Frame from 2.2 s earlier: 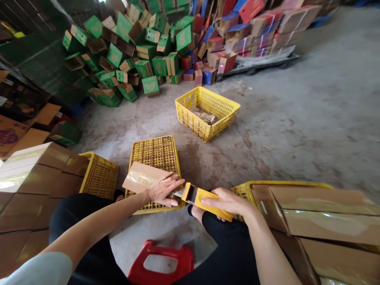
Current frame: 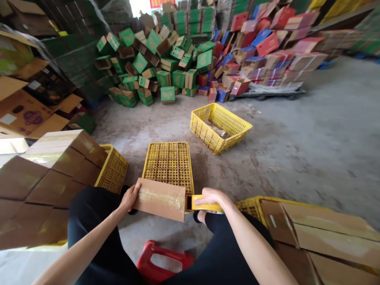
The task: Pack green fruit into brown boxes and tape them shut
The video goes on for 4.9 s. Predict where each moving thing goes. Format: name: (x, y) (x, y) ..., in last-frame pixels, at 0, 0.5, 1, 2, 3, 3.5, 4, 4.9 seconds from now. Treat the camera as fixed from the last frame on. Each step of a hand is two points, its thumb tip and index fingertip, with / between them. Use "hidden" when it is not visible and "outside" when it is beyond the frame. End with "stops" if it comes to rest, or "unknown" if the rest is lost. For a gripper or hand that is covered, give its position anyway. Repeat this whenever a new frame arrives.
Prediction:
small brown cardboard box: (160, 199) (156, 196) (153, 194) (85, 203) (85, 203) (85, 203) (85, 203) (104, 202)
yellow tape dispenser: (205, 203) (193, 203) (202, 180) (146, 188) stops
left hand: (141, 180)/(142, 187) (138, 182)/(142, 189) (136, 173)/(137, 171) (131, 179)/(137, 180) (124, 180)/(124, 185) (126, 183)/(127, 187) (129, 184)/(130, 189) (138, 186)/(137, 182)
right hand: (196, 202)/(206, 207) (188, 199)/(195, 200) (195, 178)/(206, 185) (139, 189)/(154, 192) (137, 185)/(150, 189) stops

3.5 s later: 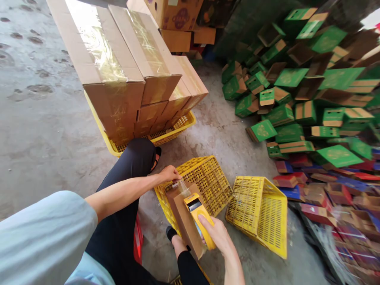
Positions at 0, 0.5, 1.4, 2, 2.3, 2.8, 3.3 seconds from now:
small brown cardboard box: (186, 217) (186, 217) (186, 218) (189, 225) (194, 235) (200, 238) (210, 262)
yellow tape dispenser: (201, 221) (200, 219) (200, 220) (201, 221) (201, 224) (203, 228) (205, 235)
left hand: (181, 179)/(178, 181) (180, 179)/(176, 182) (181, 187)/(181, 179) (185, 191)/(185, 185) (185, 216)/(193, 194) (183, 223)/(194, 195) (181, 231)/(197, 207)
right hand: (198, 215)/(201, 224) (197, 215)/(201, 224) (197, 214)/(201, 224) (198, 213)/(200, 223) (199, 215)/(200, 225) (202, 223)/(202, 232) (203, 228)/(203, 237)

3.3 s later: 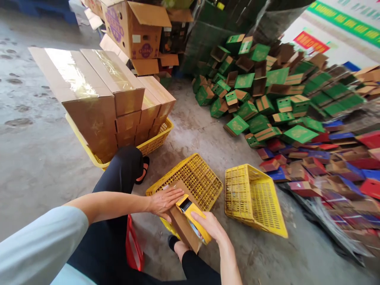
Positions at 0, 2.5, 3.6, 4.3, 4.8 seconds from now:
small brown cardboard box: (184, 215) (196, 226) (204, 227) stops
yellow tape dispenser: (194, 219) (210, 245) (213, 255) (214, 265) (215, 267)
left hand: (173, 222)/(184, 195) (180, 239)/(197, 217) (184, 232)/(203, 225) (181, 240)/(203, 226) (182, 248)/(206, 235)
right hand: (191, 212)/(193, 221) (207, 239)/(207, 248) (211, 247)/(211, 259) (213, 254)/(210, 267) (214, 258)/(212, 271)

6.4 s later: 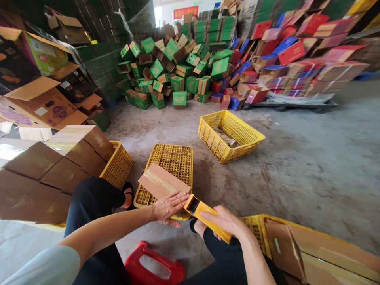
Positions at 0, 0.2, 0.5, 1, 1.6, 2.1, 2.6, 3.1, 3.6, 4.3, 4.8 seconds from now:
small brown cardboard box: (164, 187) (164, 186) (163, 187) (168, 188) (167, 190) (169, 191) (170, 202) (140, 194) (129, 193) (138, 189) (140, 190)
yellow tape dispenser: (208, 218) (208, 218) (213, 223) (218, 229) (209, 222) (207, 219) (195, 209) (163, 191) (156, 187) (167, 206) (170, 209)
left hand: (180, 227)/(190, 200) (180, 226)/(189, 199) (180, 226)/(189, 200) (183, 228)/(192, 203) (180, 212)/(185, 192) (152, 170)/(152, 179) (143, 182)/(152, 193) (129, 177)/(139, 167) (137, 189)/(137, 168) (139, 185)/(147, 168) (146, 189)/(155, 177)
right hand: (201, 211)/(207, 220) (202, 212)/(209, 222) (208, 217)/(213, 229) (211, 219)/(217, 233) (202, 214)/(209, 227) (199, 210)/(206, 223) (182, 203)/(195, 213) (156, 181)/(163, 194) (149, 177)/(156, 189) (155, 191)/(168, 207) (160, 194)/(172, 209)

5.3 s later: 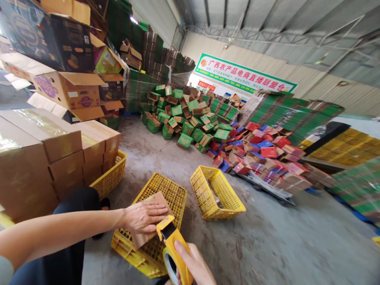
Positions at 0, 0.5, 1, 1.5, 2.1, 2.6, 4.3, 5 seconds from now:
small brown cardboard box: (150, 219) (152, 215) (152, 216) (154, 213) (153, 215) (155, 214) (149, 234) (138, 218)
yellow tape dispenser: (175, 251) (179, 262) (175, 265) (180, 281) (174, 279) outside hidden (146, 218)
left hand: (157, 229)/(170, 218) (156, 227)/(169, 219) (158, 234)/(171, 227) (158, 231)/(171, 225) (156, 247)/(168, 238) (155, 245)/(168, 238) (139, 202)/(144, 218) (129, 210)/(136, 198)
right hand: (177, 238)/(175, 250) (180, 252)/(177, 269) (176, 251)/(173, 266) (182, 271)/(177, 282) (177, 272)/(170, 279) (174, 283)/outside unknown

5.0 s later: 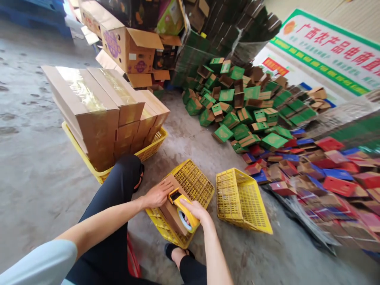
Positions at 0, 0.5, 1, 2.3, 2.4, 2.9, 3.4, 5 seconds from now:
small brown cardboard box: (176, 206) (181, 210) (186, 215) (186, 215) (186, 215) (186, 217) (186, 216) (188, 219)
yellow tape dispenser: (184, 211) (193, 215) (196, 219) (202, 234) (205, 239) (204, 246) (208, 255) (209, 267)
left hand: (169, 195)/(175, 186) (176, 209)/(184, 194) (177, 215)/(187, 197) (177, 228)/(190, 206) (178, 228)/(190, 206) (177, 239)/(193, 215) (177, 239)/(192, 216) (181, 261)/(198, 236)
right hand: (180, 198)/(183, 211) (190, 204)/(193, 216) (196, 209)/(195, 219) (200, 224)/(199, 236) (203, 229)/(201, 240) (204, 234)/(201, 246) (210, 245)/(206, 256) (207, 259)/(209, 270)

